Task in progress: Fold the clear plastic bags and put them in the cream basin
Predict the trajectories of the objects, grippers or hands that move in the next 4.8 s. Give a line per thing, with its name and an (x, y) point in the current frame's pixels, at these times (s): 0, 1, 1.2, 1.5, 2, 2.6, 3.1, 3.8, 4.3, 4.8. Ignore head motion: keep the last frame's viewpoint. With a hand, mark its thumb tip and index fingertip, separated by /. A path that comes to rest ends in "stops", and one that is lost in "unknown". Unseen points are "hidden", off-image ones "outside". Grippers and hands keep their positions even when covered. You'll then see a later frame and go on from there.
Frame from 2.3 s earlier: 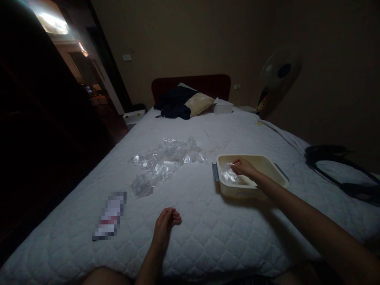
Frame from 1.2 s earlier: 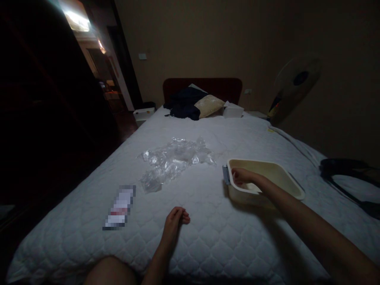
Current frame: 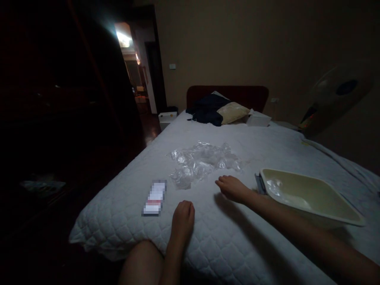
clear plastic bag: (182, 179) (190, 183) (194, 183) (194, 187) (196, 202) (210, 209) (210, 212) (213, 233) (220, 240) (226, 226)
left hand: (192, 206)/(196, 209) (191, 207)/(194, 211) (191, 207)/(195, 211) (191, 206)/(195, 210) (189, 207)/(187, 194) (204, 207)/(200, 210) (208, 206)/(211, 205) (209, 209)/(205, 207) (218, 225)/(214, 214) (210, 209)/(214, 211)
right hand: (223, 188)/(219, 187) (196, 185)/(194, 183) (199, 186)/(197, 182) (203, 187)/(200, 185) (205, 202)/(202, 199) (219, 201)/(220, 207) (220, 199)/(220, 207) (236, 219)/(233, 221) (227, 225)/(231, 230) (239, 215)/(243, 221)

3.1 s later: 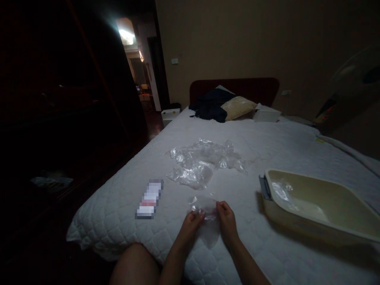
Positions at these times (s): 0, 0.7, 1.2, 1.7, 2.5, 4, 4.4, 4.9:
clear plastic bag: (206, 217) (208, 242) (215, 252) (224, 235) (223, 246) (219, 235) (218, 233) (218, 225)
left hand: (204, 211)/(207, 209) (204, 215)/(201, 211) (213, 234)/(210, 220) (205, 215)/(210, 217) (208, 229)/(214, 228) (194, 215)/(194, 211) (191, 216)/(191, 218) (191, 234)/(192, 224)
right hand: (218, 203)/(218, 211) (235, 227)/(232, 228) (224, 235)/(228, 241) (239, 222)/(244, 229) (240, 217)/(241, 224) (231, 195)/(233, 201) (234, 198)/(233, 196) (197, 256)/(192, 255)

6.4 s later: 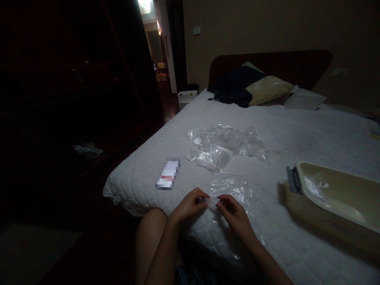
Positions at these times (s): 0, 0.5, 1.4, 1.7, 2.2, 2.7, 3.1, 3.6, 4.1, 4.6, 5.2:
clear plastic bag: (230, 212) (228, 214) (226, 213) (226, 213) (229, 213) (240, 212) (236, 209) (239, 212) (240, 216) (239, 215) (232, 211)
left hand: (207, 205)/(211, 199) (208, 200)/(209, 201) (207, 204)/(207, 202) (206, 205)/(207, 203) (207, 205)/(208, 202) (238, 207)/(238, 205) (275, 218)/(275, 217) (265, 202)/(266, 201) (238, 194)/(237, 188) (233, 193)/(232, 195) (210, 178)/(208, 185)
right hand: (219, 203)/(218, 199) (221, 200)/(221, 199) (224, 199)/(222, 195) (222, 197)/(220, 195) (233, 194)/(231, 193) (285, 201)/(278, 202) (295, 204)/(283, 205) (295, 204)/(282, 205) (284, 200)/(276, 202) (258, 192)/(253, 192) (253, 185)/(251, 188)

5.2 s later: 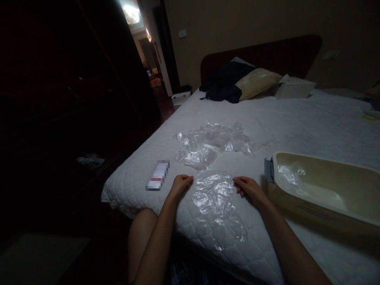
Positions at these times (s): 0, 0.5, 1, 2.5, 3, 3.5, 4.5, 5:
left hand: (195, 176)/(194, 183) (199, 181)/(198, 180) (199, 184)/(198, 182) (198, 184)/(198, 181) (197, 184)/(195, 180) (191, 183)/(197, 188) (201, 192)/(199, 189) (203, 193)/(202, 188)
right hand: (234, 179)/(234, 183) (232, 182)/(231, 181) (232, 183)/(231, 181) (232, 186)/(231, 181) (232, 187)/(233, 183) (238, 187)/(234, 188) (231, 191)/(233, 190) (233, 185)/(234, 182)

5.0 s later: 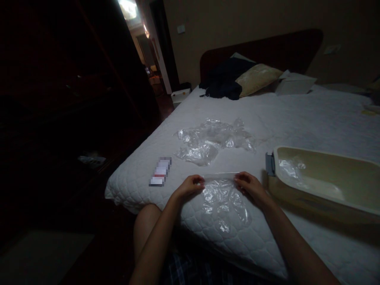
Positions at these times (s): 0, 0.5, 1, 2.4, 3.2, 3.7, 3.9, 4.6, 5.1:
clear plastic bag: (222, 199) (223, 204) (223, 207) (224, 197) (223, 199) (225, 203) (225, 203) (227, 205) (219, 203)
left hand: (206, 188)/(205, 183) (203, 187)/(203, 185) (201, 193)/(205, 191) (209, 185)/(209, 182) (208, 186)/(208, 184) (205, 188)/(207, 187) (202, 186)/(205, 180) (207, 189)/(212, 189) (200, 185)/(207, 185)
right hand: (235, 180)/(236, 177) (236, 187)/(237, 185) (245, 199)/(237, 196) (236, 185)/(237, 183) (237, 192)/(237, 189) (241, 192)/(240, 194) (241, 194)/(238, 195) (248, 194)/(244, 186) (234, 188)/(230, 188)

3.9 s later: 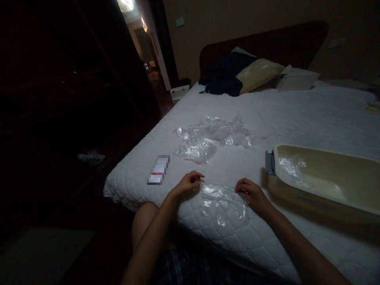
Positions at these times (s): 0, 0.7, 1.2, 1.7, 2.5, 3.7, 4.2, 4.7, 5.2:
clear plastic bag: (223, 202) (225, 204) (217, 201) (220, 201) (217, 190) (217, 191) (218, 193) stops
left hand: (200, 185)/(203, 179) (205, 188)/(210, 188) (198, 184)/(205, 183) (191, 183)/(193, 184) (203, 179)/(200, 177) (203, 187)/(203, 182) (200, 191)/(202, 189) (191, 197)/(198, 192) (194, 189)/(193, 182)
right hand: (240, 192)/(236, 194) (247, 193)/(243, 184) (232, 187)/(229, 187) (248, 190)/(246, 188) (236, 187)/(238, 187) (238, 190)/(238, 187) (244, 193)/(239, 194) (244, 197)/(238, 198) (242, 188)/(241, 185)

